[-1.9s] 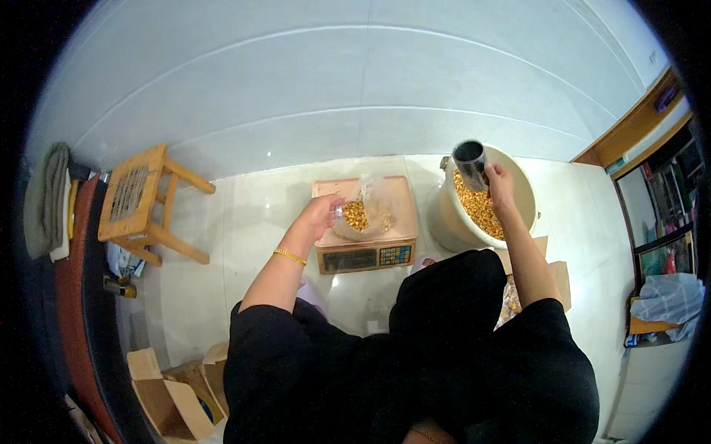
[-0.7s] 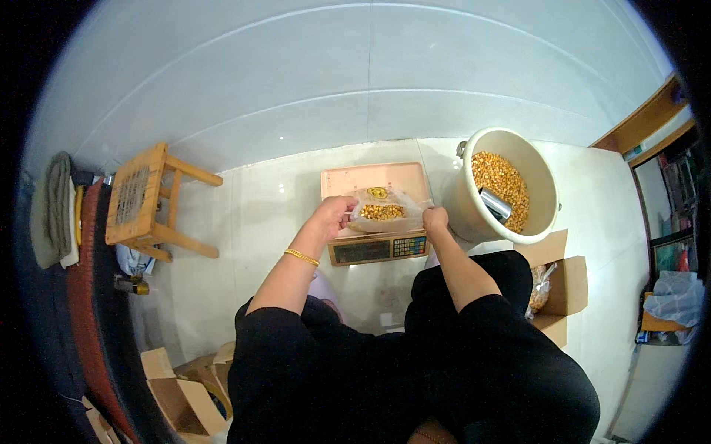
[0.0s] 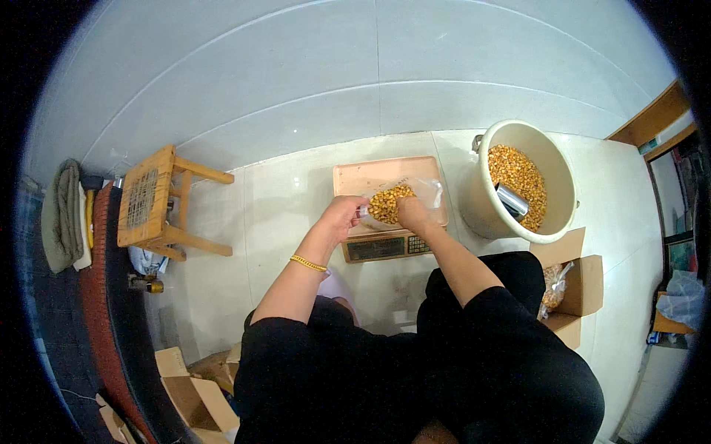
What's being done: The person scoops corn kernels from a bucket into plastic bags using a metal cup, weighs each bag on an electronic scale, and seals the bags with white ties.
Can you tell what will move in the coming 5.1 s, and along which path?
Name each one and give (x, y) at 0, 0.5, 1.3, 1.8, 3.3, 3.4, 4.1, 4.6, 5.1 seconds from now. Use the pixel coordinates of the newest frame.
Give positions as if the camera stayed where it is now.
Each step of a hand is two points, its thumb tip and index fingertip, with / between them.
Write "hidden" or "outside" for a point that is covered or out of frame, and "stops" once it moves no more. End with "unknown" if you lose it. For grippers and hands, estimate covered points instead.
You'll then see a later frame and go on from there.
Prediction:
handful of corn kernels: hidden hidden (409, 197) (419, 186) (454, 173) (452, 172) (431, 185) (457, 169) (420, 193)
left hand: (368, 199)/(370, 203) (366, 194)/(370, 198) (361, 197)/(364, 200) (354, 188)/(354, 188) (360, 195)/(369, 191) (367, 192)/(376, 188) (395, 214)/(399, 209) (448, 212)/(439, 196) (389, 287)/(388, 273)
right hand: (400, 212)/(399, 207) (382, 206)/(382, 196) (410, 181)/(407, 184) (410, 168)/(409, 173) (449, 149)/(433, 145) (447, 149)/(431, 145) (421, 164)/(410, 164) (452, 145)/(440, 143) (409, 186)/(403, 187)

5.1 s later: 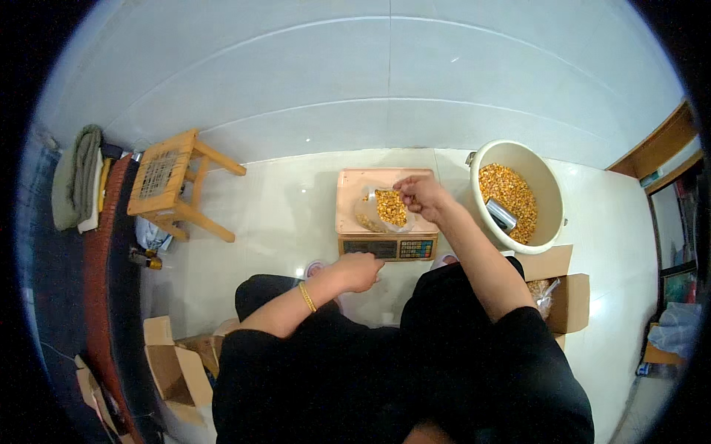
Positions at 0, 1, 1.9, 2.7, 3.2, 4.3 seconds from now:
handful of corn kernels: (411, 196) (410, 261) hidden hidden hidden hidden
left hand: (376, 280)/(377, 268) (378, 289)/(385, 281) (376, 277)/(380, 270) (376, 272)/(383, 264) (381, 272)/(392, 262) (374, 181)/(374, 185)
right hand: (402, 189)/(396, 190) (396, 252)/(389, 251) (462, 132)/(452, 123) (531, 178)/(540, 165) (384, 162)/(386, 152) (403, 192)/(401, 191)

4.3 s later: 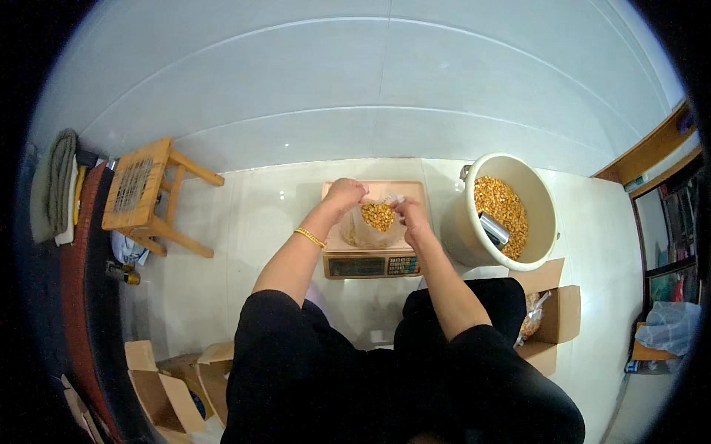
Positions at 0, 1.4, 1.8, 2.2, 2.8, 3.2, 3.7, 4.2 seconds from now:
left hand: (365, 194)/(364, 198) (365, 213)/(372, 210) (364, 211)/(365, 210) (377, 222)/(377, 215) (378, 215)/(381, 220) (360, 207)/(360, 211) (339, 209)/(344, 211) (375, 207)/(375, 212)
right hand: (395, 206)/(392, 205) (370, 214)/(367, 213) (379, 208)/(377, 212) (380, 206)/(376, 212) (380, 221)/(383, 212) (393, 220)/(395, 220) (410, 237)/(414, 240) (386, 215)/(385, 215)

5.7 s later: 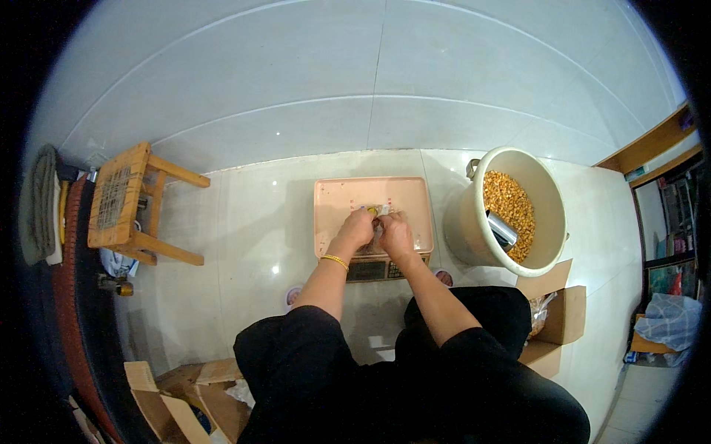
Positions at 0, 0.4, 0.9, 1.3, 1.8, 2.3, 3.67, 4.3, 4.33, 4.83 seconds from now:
clear plastic bag of corn: (374, 225) (377, 228) (374, 229) (375, 228) (478, 204) (550, 331) (540, 322) stops
clear plastic bag: hidden hidden hidden hidden hidden hidden hidden (314, 255) (339, 249) (358, 232)
left hand: (369, 225)/(371, 221) (370, 229)/(374, 225) (354, 222)/(359, 219) (350, 203)/(347, 189) (347, 174)/(352, 162) (353, 144)/(361, 134) (254, 377)/(249, 372) (282, 270)/(275, 236) (308, 263)/(304, 231) (308, 205)/(313, 217)
right hand: (383, 228)/(379, 218) (381, 230)/(379, 229) (387, 233)/(390, 223) (377, 243)/(378, 228) (504, 211)/(499, 189) (560, 331)/(561, 327) (370, 306)/(362, 298) (341, 282)/(333, 239) (352, 268)/(348, 229) (410, 214)/(412, 230)

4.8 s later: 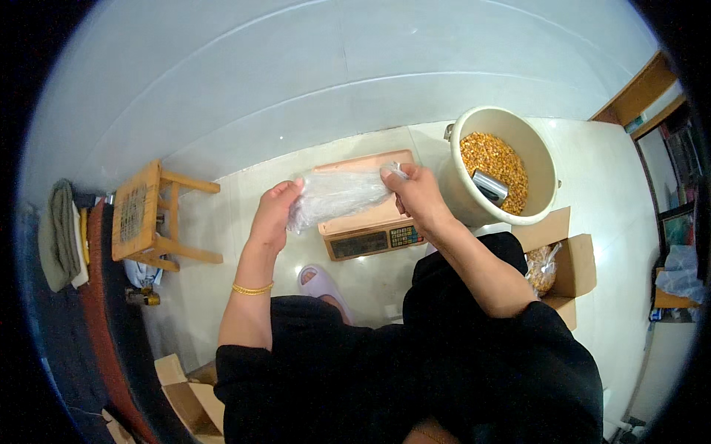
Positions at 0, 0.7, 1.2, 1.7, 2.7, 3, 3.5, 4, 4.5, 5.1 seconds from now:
metal cup: (490, 186) (490, 186) (490, 186) (490, 186) (490, 186) (490, 186) (490, 186) (490, 186) (478, 182) (469, 184)
clear plastic bag: (341, 194) (354, 189) (343, 189) (351, 188) (342, 193) (355, 192) (344, 213) (375, 193) stops
left hand: (298, 179)/(304, 189) (333, 187)/(340, 192) (291, 183)/(294, 190) (298, 191)/(299, 180) (299, 172)/(310, 163) (314, 184)/(325, 163) (293, 182)/(306, 168) (326, 180)/(334, 172) (343, 176)/(351, 172) (353, 174)/(360, 170)
right hand: (383, 171)/(387, 185) (356, 211)/(368, 203) (382, 170)/(388, 172) (406, 156)/(399, 141) (383, 208)/(392, 199) (349, 221)/(342, 200) (382, 237)/(375, 215) (460, 141)/(464, 135) (476, 190)/(484, 190) (472, 186)/(477, 187)

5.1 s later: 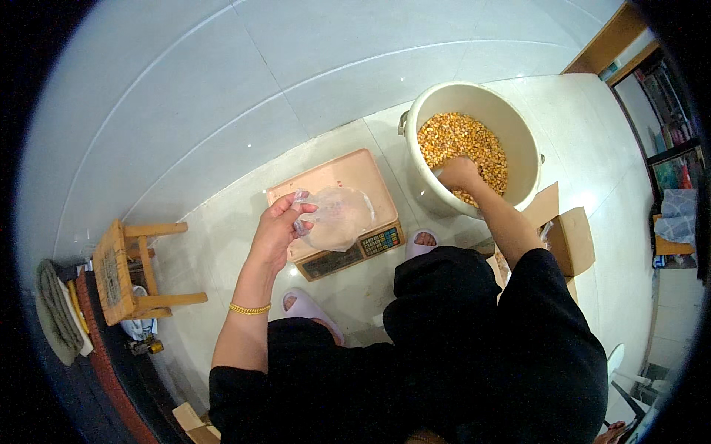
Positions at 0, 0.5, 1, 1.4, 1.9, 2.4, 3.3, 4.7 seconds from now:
metal cup: (441, 174) (454, 167) (443, 133) (352, 210) (347, 192) (337, 176) (455, 142) (475, 135)
clear plastic bag: (334, 218) (312, 221) (356, 216) (332, 208) (329, 208) (309, 208) (322, 194) (320, 195)
left hand: (300, 204)/(308, 196) (310, 199)/(317, 190) (319, 187)/(323, 170) (326, 183)/(331, 166) (313, 214)/(311, 201) (313, 214)/(316, 209) (298, 204)/(296, 195) (289, 204)/(275, 196)
right hand: (444, 175)/(451, 175) (473, 154)/(477, 165) (477, 136)/(472, 148) (358, 199)/(369, 210) (357, 191)/(364, 189) (337, 203)/(339, 202) (478, 138)/(482, 152) (504, 135)/(505, 144)

